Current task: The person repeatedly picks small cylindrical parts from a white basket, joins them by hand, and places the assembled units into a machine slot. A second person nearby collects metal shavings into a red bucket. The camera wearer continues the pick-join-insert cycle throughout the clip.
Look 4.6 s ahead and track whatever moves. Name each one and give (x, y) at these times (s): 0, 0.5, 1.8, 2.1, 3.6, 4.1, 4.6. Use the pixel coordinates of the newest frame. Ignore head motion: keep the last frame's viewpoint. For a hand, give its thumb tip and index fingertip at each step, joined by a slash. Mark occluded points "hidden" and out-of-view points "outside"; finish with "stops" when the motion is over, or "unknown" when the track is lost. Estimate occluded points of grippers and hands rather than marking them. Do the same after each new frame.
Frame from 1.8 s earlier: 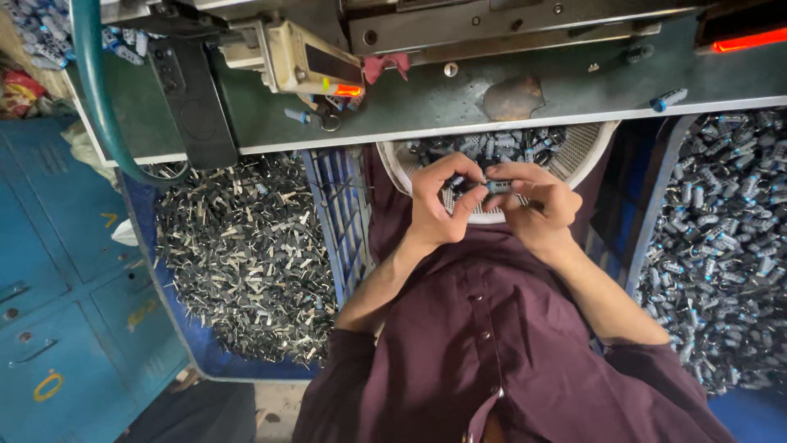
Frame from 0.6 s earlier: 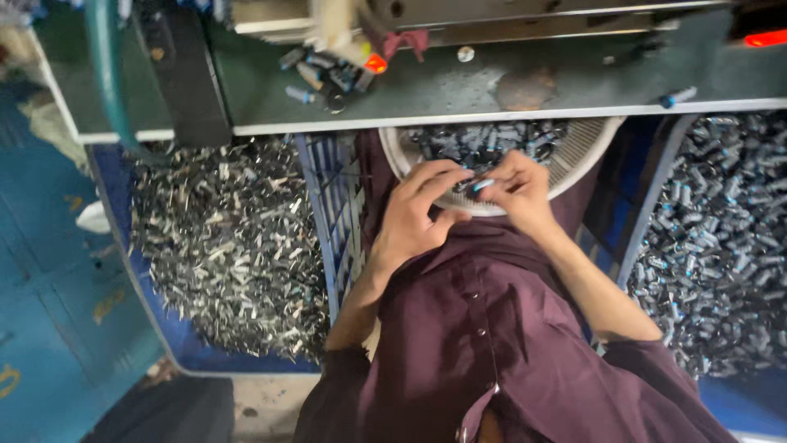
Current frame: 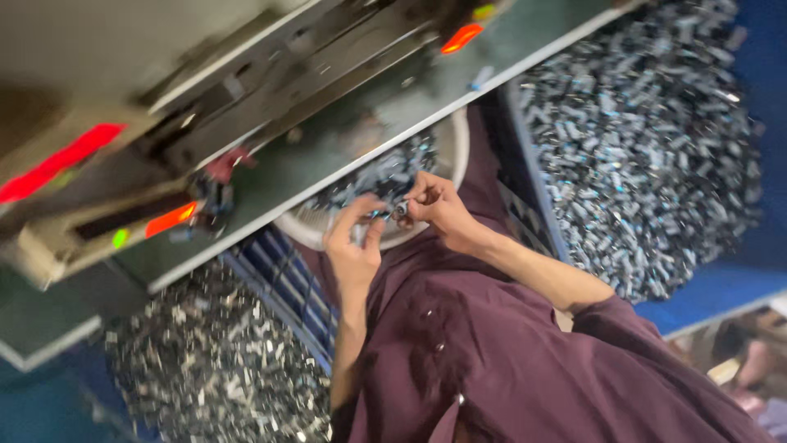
small blue-grey cylindrical part: hidden hidden (388, 213) (364, 223) (318, 22) (319, 22) hidden
left hand: (382, 221)/(374, 202) (355, 198)/(347, 189) (392, 226)/(377, 214) (375, 229)/(361, 217) (350, 244)/(335, 231) (339, 238)/(323, 226) (345, 227)/(333, 219)
right hand: (409, 204)/(418, 198) outside (437, 171)/(451, 161) outside (344, 28)/(317, 20) unknown

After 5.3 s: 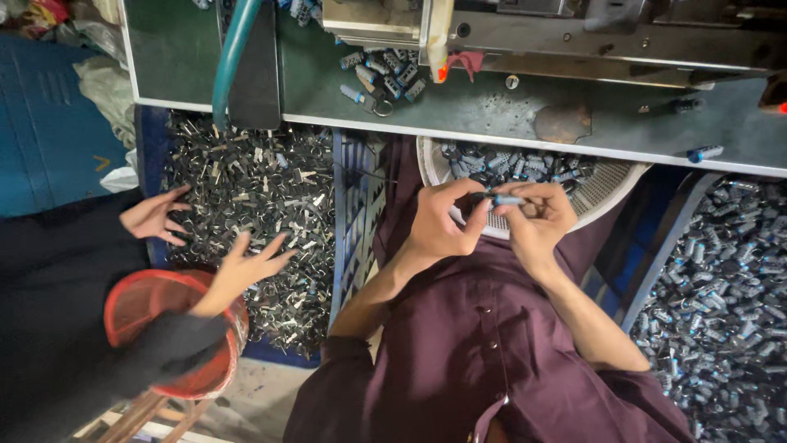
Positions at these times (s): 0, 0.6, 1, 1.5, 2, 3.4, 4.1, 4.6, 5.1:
small blue-grey cylindrical part: (507, 201) outside hidden hidden hidden hidden hidden hidden hidden
small blue-grey cylindrical part: hidden hidden hidden hidden (477, 168) (504, 188) outside outside outside
left hand: (487, 203)/(482, 195) (366, 200)/(365, 193) (324, 205)/(343, 182) (469, 178)/(472, 163) (479, 179)/(478, 160) (478, 202)/(497, 190) (463, 189)/(475, 205) (455, 179)/(461, 195) (456, 186)/(462, 199)
right hand: (502, 199)/(522, 189) outside (666, 48)/(653, 42) unknown

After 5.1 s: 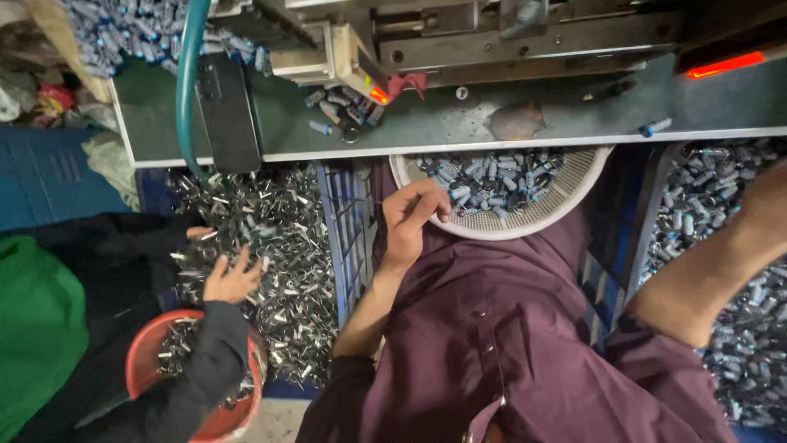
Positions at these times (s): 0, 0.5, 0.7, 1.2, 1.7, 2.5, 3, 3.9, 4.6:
small blue-grey cylindrical part: hidden (452, 209) (460, 200) (569, 118) outside outside outside outside hidden
small blue-grey cylindrical part: hidden hidden hidden hidden hidden (482, 192) (481, 190) (510, 181) outside
small blue-grey cylindrical part: hidden hidden hidden hidden hidden hidden hidden (453, 209) (465, 190)
left hand: (432, 197)/(442, 209) (450, 208)/(443, 197) (439, 221)/(444, 207) (285, 235)/(302, 223) (478, 205)/(479, 178) (468, 197)/(464, 186) (478, 198)/(469, 186) (484, 199)/(478, 191) (470, 192)/(471, 186)
right hand: (731, 109)/(768, 79) (471, 210)/(469, 204) (468, 199)/(478, 186) (566, 112)/(600, 110) outside (478, 207)/(481, 183) (490, 195)/(485, 181) (508, 179)/(528, 169) (693, 117)/(694, 120)

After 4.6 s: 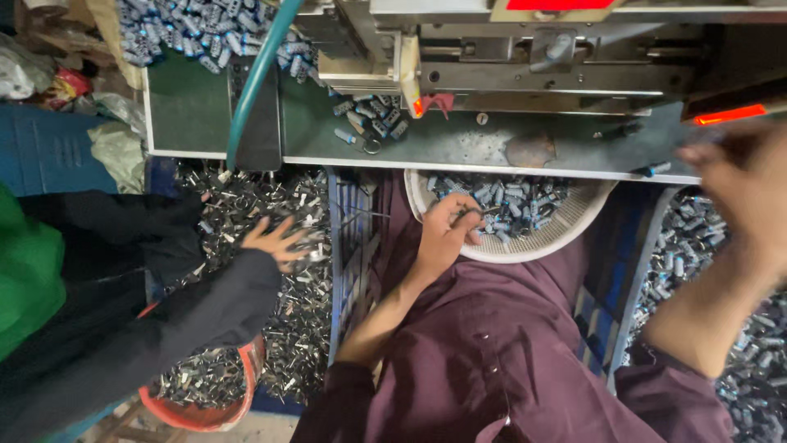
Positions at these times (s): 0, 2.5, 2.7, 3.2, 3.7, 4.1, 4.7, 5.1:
small blue-grey cylindrical part: (475, 213) (551, 59) hidden hidden hidden hidden hidden hidden
small blue-grey cylindrical part: hidden hidden (469, 220) (483, 218) (576, 117) (575, 40) (568, 36) hidden
left hand: (477, 216)/(478, 211) (466, 221)/(469, 228) (466, 228)/(459, 214) (470, 225)/(465, 216) (431, 225)/(433, 217) (286, 242)/(302, 222) (424, 210)/(430, 212) (453, 231)/(453, 228)
right hand: (687, 169)/(687, 172) (629, 196)/(650, 177) (484, 222)/(481, 210) (490, 222)/(498, 209) (588, 107)/(617, 104) (608, 63)/(590, 57) unknown

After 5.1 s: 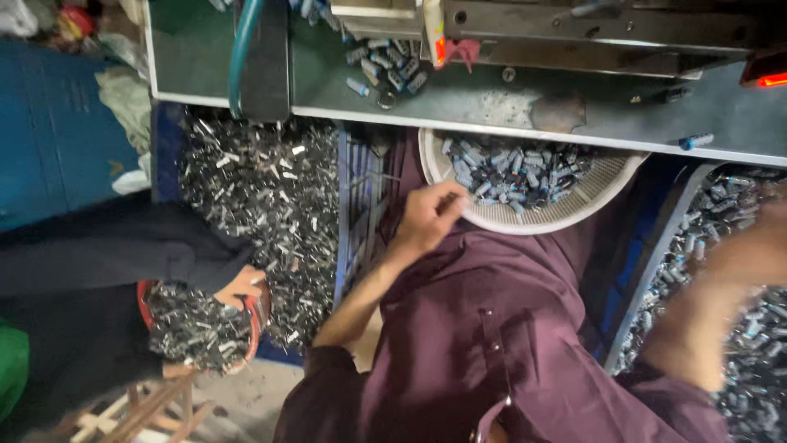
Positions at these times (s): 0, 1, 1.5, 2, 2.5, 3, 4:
small blue-grey cylindrical part: hidden (506, 191) (541, 177) (598, 10) outside outside hidden
left hand: (466, 198)/(466, 194) (492, 195)/(491, 183) (472, 208)/(482, 204) (456, 190)/(467, 203) (444, 184)/(448, 190) (464, 189)/(467, 196) (427, 207)/(434, 194)

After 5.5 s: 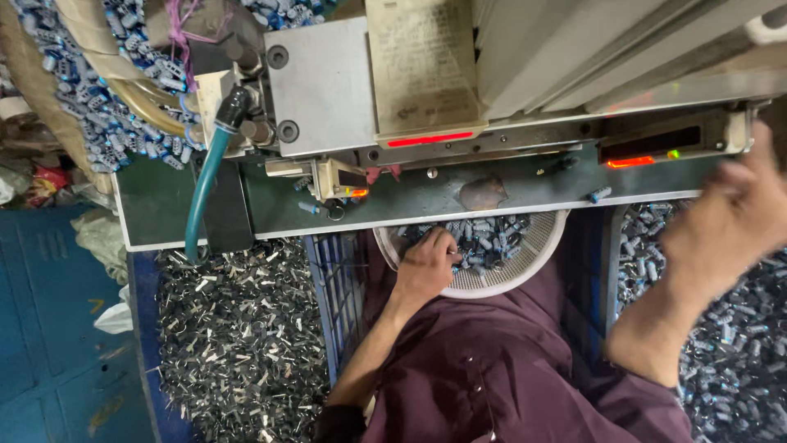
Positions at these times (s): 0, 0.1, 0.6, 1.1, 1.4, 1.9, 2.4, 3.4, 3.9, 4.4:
small blue-grey cylindrical part: hidden hidden (448, 265) (444, 257) (447, 258) (519, 192) (502, 159) (471, 99) hidden hidden
left hand: (457, 256)/(451, 251) (455, 254)/(452, 250) (444, 263)/(436, 259) (445, 260)/(443, 249) (433, 269)/(432, 260) (449, 265)/(443, 263) (469, 258)/(458, 264) (453, 246)/(449, 253) (450, 252)/(448, 259) (424, 253)/(420, 243)
right hand: (710, 159)/(725, 117) (694, 142)/(722, 108) (451, 274)/(454, 241) (463, 254)/(453, 247) (450, 260)/(455, 249) (525, 188)/(547, 186) (512, 133)/(503, 111) (684, 148)/(707, 120) (509, 225)/(510, 211) (434, 251)/(430, 239)

